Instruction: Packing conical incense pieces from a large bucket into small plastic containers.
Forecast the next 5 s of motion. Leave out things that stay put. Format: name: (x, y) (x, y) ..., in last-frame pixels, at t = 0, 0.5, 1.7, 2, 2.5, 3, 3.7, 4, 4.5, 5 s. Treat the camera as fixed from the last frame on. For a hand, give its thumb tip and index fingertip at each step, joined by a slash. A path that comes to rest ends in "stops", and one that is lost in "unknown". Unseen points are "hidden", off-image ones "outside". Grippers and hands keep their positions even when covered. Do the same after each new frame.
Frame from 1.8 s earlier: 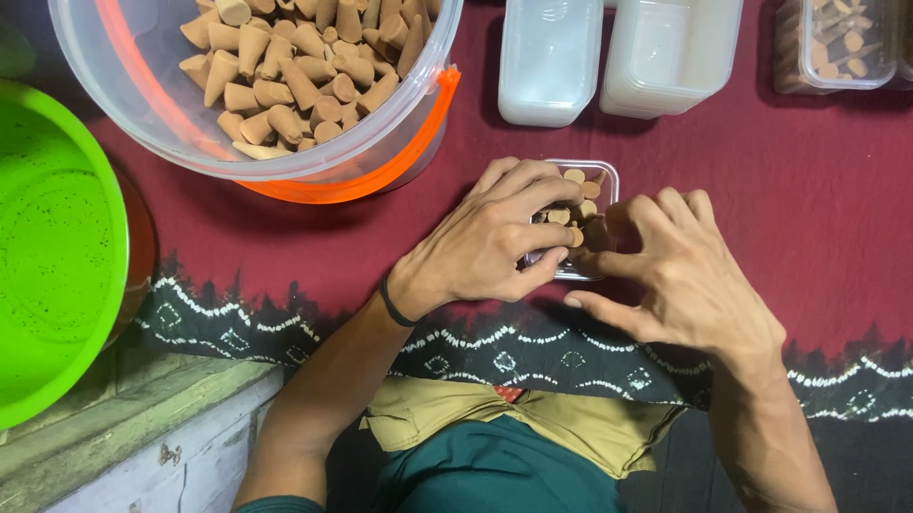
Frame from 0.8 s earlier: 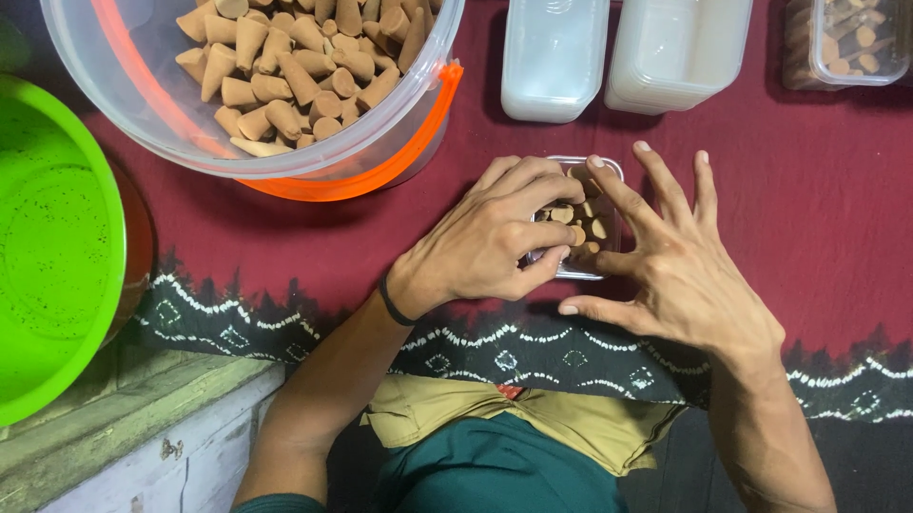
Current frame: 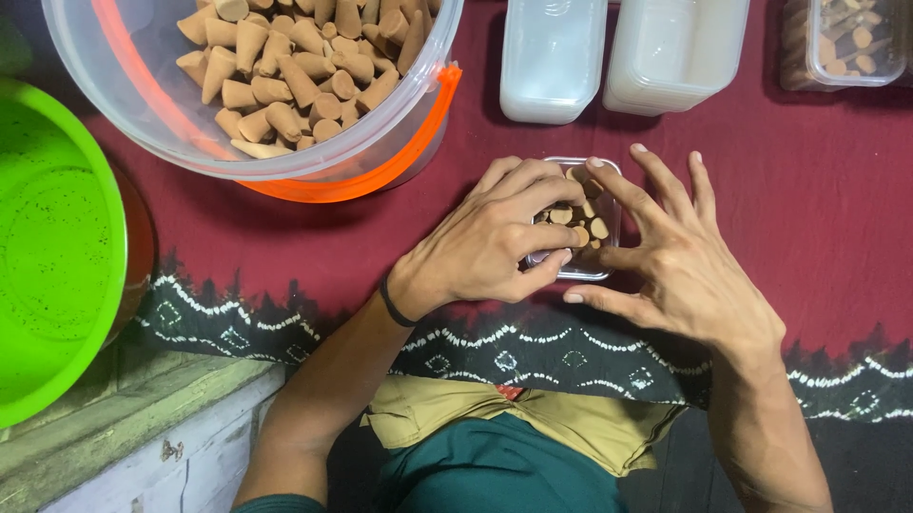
left hand: (568, 248)/(577, 245) (565, 241)/(579, 230) (527, 249)/(550, 225) (47, 58)/(97, 10) outside (280, 7)/outside outside outside outside outside
right hand: (575, 303)/(583, 263) (614, 261)/(623, 247) (640, 192)/(634, 186) (595, 115)/(585, 104) outside outside outside outside outside outside

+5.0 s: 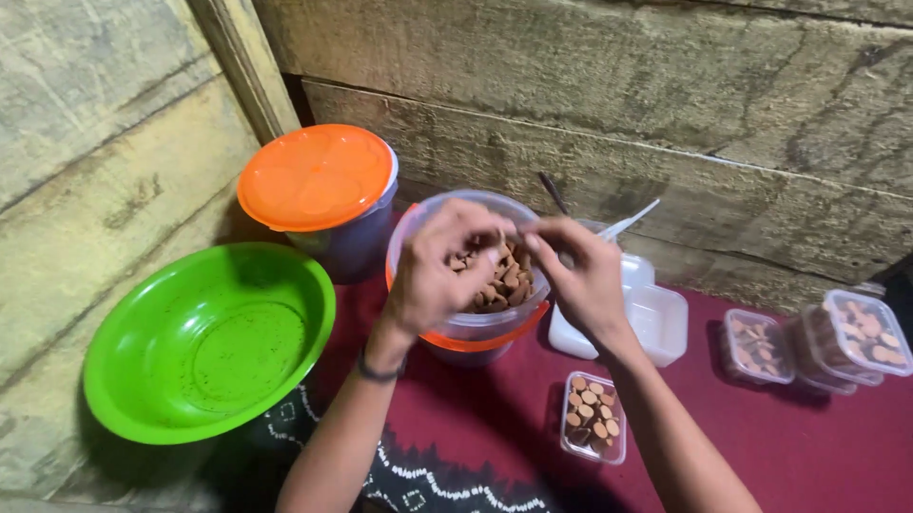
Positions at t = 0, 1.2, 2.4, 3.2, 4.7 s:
tan incense cone: (509, 237) (617, 400) (590, 417) (584, 432) hidden
left hand: (496, 249)/(510, 228) (619, 393)/(626, 379) (592, 417)/(607, 401) (587, 429)/(595, 428) (585, 434)/(575, 427)
right hand: (528, 239)/(519, 228) (630, 402)/(635, 395) (614, 401)/(618, 403) stops

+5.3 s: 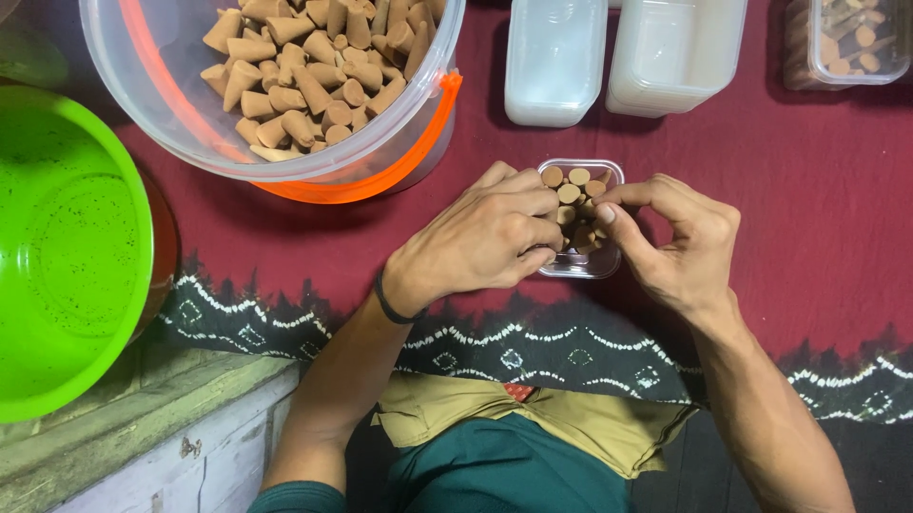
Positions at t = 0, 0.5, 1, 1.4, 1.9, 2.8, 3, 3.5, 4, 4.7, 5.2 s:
left hand: (550, 254)/(539, 251) (551, 255)/(537, 250) (550, 222)/(552, 214) (543, 206)/(540, 205) (430, 398)/(440, 384) outside outside outside outside outside outside
right hand: (600, 205)/(601, 203) (611, 200)/(611, 201) (610, 199)/(611, 200) (601, 206)/(601, 205) (625, 187)/(618, 181) outside outside outside outside outside outside

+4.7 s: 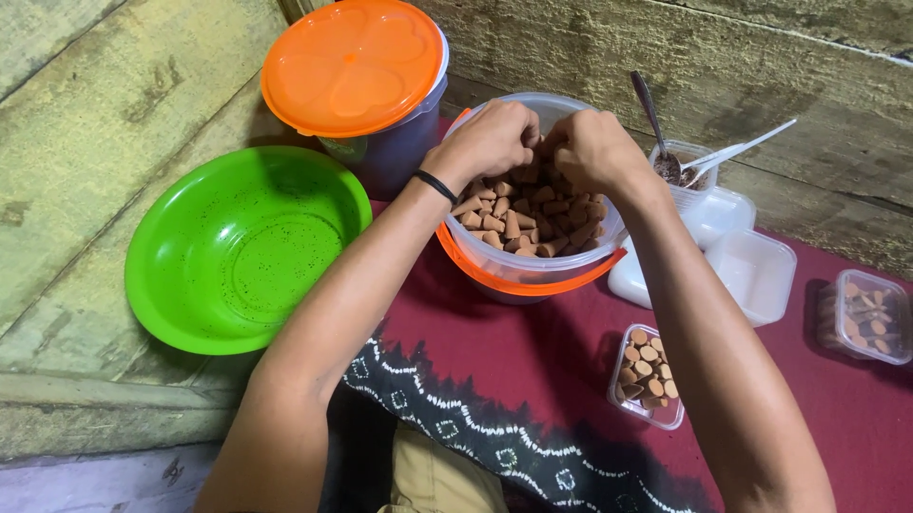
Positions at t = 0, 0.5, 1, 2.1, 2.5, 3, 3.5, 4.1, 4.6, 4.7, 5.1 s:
brown incense cone: hidden (557, 124) (641, 175) (695, 360) (693, 372) (691, 376) (695, 382) (694, 384) (693, 388) (695, 387) (682, 403)
left hand: (529, 155)/(529, 155) (547, 122)/(539, 112) (647, 171)/(653, 146) (687, 359)/(690, 345) (677, 371)/(679, 358) (676, 373)/(678, 360) (678, 379)/(679, 370) (674, 382)/(679, 371) (671, 379)/(677, 372) (670, 375)/(674, 369) (668, 367)/(669, 365)
right hand: (567, 150)/(545, 154) (577, 121)/(554, 118) (643, 177)/(653, 153) (694, 379)/(702, 351) (699, 388)/(706, 363) (696, 395)/(704, 371) (698, 398)/(704, 376) (698, 401)/(704, 380) (695, 405)/(703, 385) (700, 405)/(707, 385) (687, 417)/(687, 393)

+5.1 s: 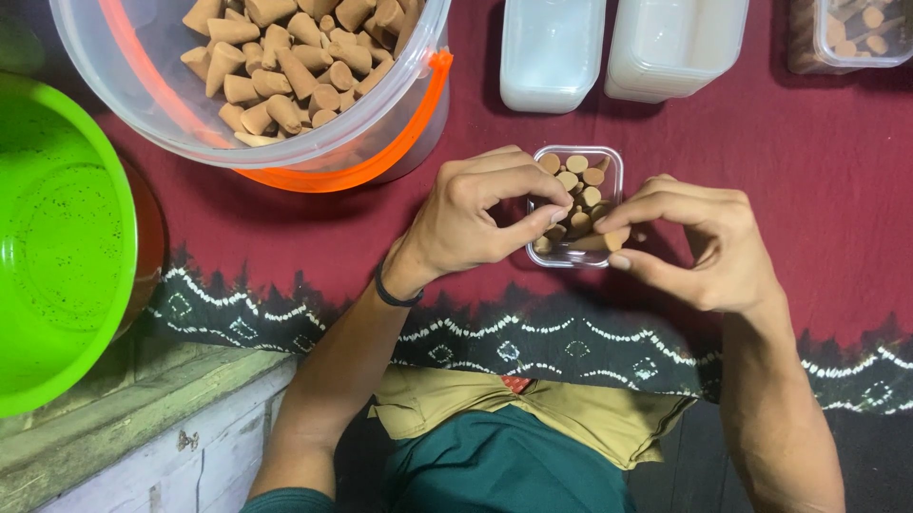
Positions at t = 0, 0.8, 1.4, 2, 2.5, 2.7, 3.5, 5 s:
brown incense cone: (599, 241) (576, 250) (567, 252) (574, 248) (592, 233) (590, 230) (573, 246) (578, 225)
left hand: (567, 207)/(566, 207) (565, 203)/(561, 204) (561, 198)/(558, 196) (561, 198)/(558, 198) (586, 249)/(576, 216) (591, 246)/(590, 217) (581, 255)/(581, 246) (569, 253)/(565, 249)
right hand: (608, 256)/(604, 226) (573, 263)/(573, 243) (564, 264)/(565, 248) (574, 259)/(574, 240) (601, 246)/(611, 218) (600, 242)/(609, 214) (645, 182)/(643, 182) (636, 184)/(634, 185)

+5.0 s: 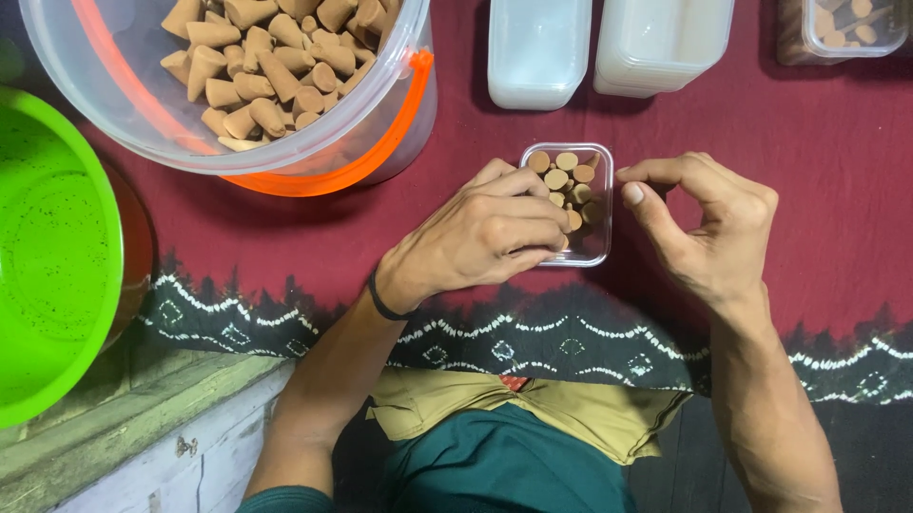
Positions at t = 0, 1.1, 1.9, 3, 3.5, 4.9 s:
left hand: (562, 249)/(558, 245) (579, 292)/(576, 253) (548, 245)/(541, 246) stops
right hand: (628, 179)/(626, 180) (632, 178)/(630, 179) (578, 271)/(585, 258) (552, 294)/(580, 251) (555, 292)/(568, 249) (563, 275)/(568, 245)

